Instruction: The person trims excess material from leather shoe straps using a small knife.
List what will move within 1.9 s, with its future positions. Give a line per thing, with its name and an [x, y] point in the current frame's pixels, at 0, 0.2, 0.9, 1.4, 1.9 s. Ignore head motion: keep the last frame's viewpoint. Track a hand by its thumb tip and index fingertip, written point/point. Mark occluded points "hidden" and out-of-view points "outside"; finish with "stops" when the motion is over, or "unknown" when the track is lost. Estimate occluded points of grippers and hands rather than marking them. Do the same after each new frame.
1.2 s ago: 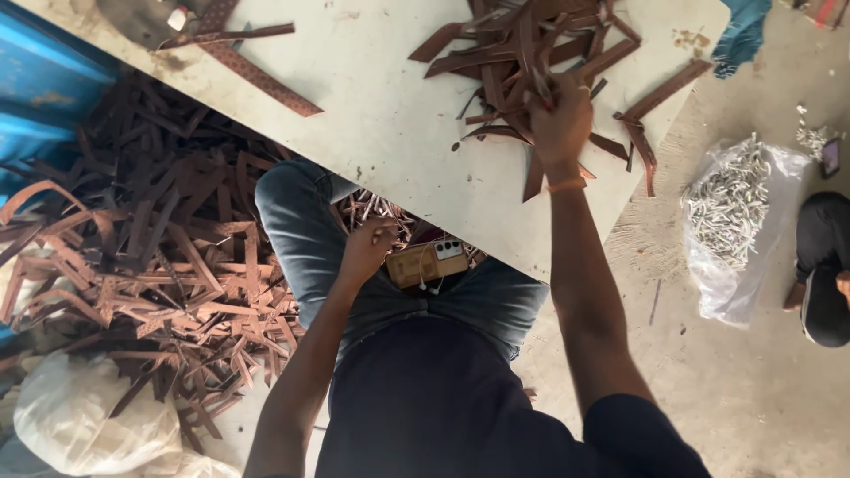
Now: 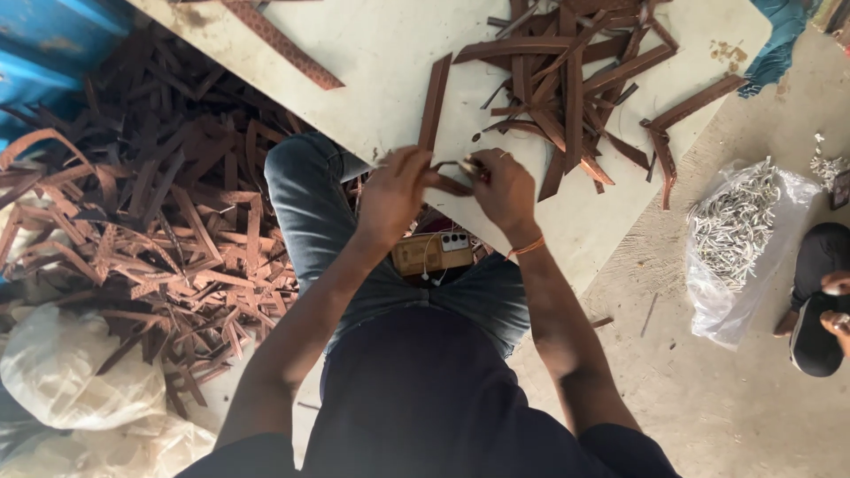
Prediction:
brown V-shaped leather strap: [429, 130] [430, 132] [458, 141] stops
small trimming knife: [473, 169] [483, 169] [490, 170] [497, 170] [484, 172]
left hand: [430, 174]/[421, 155] [435, 180]/[422, 157] [435, 181]/[435, 166] stops
right hand: [472, 173]/[473, 158] [472, 169]/[481, 163] [439, 186]/[444, 179] [451, 189]/[469, 162] [447, 180]/[451, 170]

